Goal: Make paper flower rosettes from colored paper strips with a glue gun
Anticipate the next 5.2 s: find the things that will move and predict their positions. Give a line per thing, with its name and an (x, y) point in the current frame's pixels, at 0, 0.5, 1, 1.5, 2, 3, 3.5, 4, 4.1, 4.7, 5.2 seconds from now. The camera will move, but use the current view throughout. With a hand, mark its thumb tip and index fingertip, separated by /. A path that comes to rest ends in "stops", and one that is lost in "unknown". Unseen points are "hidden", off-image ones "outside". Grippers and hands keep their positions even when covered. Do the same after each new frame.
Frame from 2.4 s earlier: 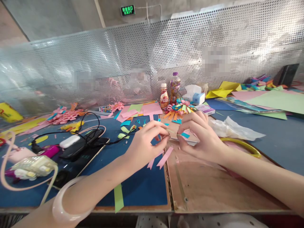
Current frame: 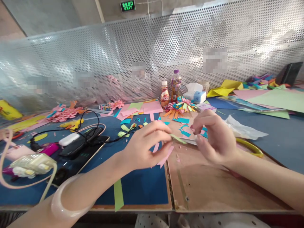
light green paper strip: (178, 139) (183, 157) (191, 184) (172, 131) stops
right hand: (192, 134)/(193, 131) (183, 142)/(178, 142) (182, 147)/(175, 146) (180, 134)/(176, 127) (179, 131)/(178, 137) (179, 127)/(178, 133) (179, 128)/(179, 133) (180, 129)/(179, 133) (180, 129)/(179, 133) (181, 126)/(181, 134) (186, 125)/(176, 122)

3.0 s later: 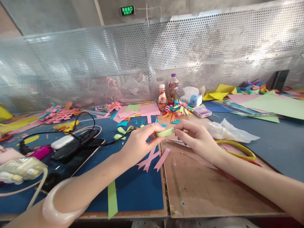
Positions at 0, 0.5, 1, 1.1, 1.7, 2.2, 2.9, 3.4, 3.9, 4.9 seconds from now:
right hand: (175, 131)/(174, 137) (175, 131)/(176, 137) (176, 133)/(175, 137) (177, 133)/(175, 137) (177, 129)/(177, 137) (183, 129)/(172, 126) (181, 131)/(171, 123) (172, 138)/(169, 128) (173, 135)/(171, 128) (174, 128)/(174, 138)

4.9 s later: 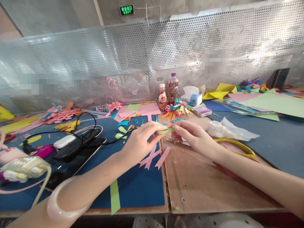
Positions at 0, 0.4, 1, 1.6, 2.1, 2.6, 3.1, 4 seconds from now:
light green paper strip: (165, 131) (166, 132) (166, 130) (166, 130) (167, 133) (167, 138) (166, 135) (143, 132)
left hand: (164, 135)/(169, 130) (165, 136)/(168, 131) (165, 134)/(167, 129) (162, 132)/(168, 127) (163, 135)/(169, 123) (174, 157)/(172, 118) (168, 140)/(170, 123) (143, 126)/(145, 125)
right hand: (175, 126)/(174, 136) (176, 128)/(176, 137) (176, 126)/(177, 137) (170, 137)/(172, 139) (174, 135)/(174, 139) (176, 138)/(172, 143) (173, 139)/(173, 143) (174, 138)/(170, 140)

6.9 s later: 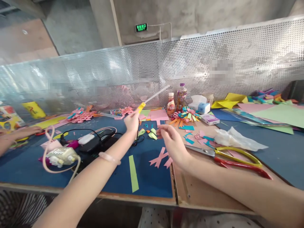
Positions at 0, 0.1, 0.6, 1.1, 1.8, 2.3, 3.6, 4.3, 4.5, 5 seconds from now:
yellow hot glue gun: hidden (145, 112) (176, 115) (167, 114) (163, 125) (159, 147) (153, 167) (153, 167) (153, 168) (151, 171)
right hand: (162, 130)/(158, 128) (164, 126)/(161, 124) (170, 115)/(166, 115) (164, 121)/(163, 124) (163, 134)/(162, 134) (163, 157)/(156, 153) (163, 171)/(158, 170) (165, 169)/(162, 169) (166, 170)/(163, 169) (165, 170)/(164, 169)

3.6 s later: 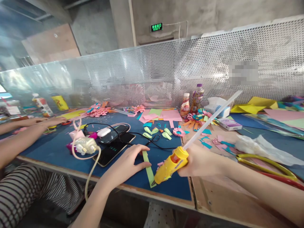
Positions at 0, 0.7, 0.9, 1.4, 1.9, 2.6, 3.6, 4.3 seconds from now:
light green paper strip: (149, 170) (149, 170) (149, 170) (149, 170) (149, 170) (149, 170) (147, 167) (141, 145)
yellow hot glue gun: (171, 165) (172, 164) (172, 165) (170, 165) (165, 160) (157, 161) (169, 140) (169, 121)
left hand: (150, 162)/(149, 151) (150, 163)/(150, 151) (150, 162)/(150, 151) (150, 164)/(150, 150) (150, 164)/(150, 151) (145, 162)/(149, 150) (145, 157)/(146, 147) (132, 146)/(130, 136)
right hand: (181, 171)/(175, 168) (184, 169)/(180, 168) (185, 170)/(182, 169) (184, 169)/(183, 168) (179, 168)/(179, 164) (170, 173)/(169, 162) (176, 149)/(180, 139) (173, 140)/(183, 135)

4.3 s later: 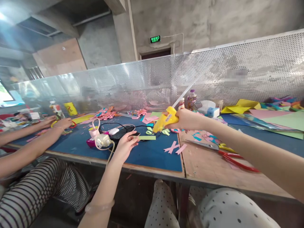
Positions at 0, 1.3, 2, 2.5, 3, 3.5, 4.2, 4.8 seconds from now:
light green paper strip: (146, 137) (123, 128) (163, 116) (179, 115) (177, 120) (178, 120) (181, 121) (182, 121)
yellow hot glue gun: (166, 119) (114, 121) stops
left hand: (139, 138)/(137, 132) (118, 136)/(116, 135) (162, 124)/(161, 124) unknown

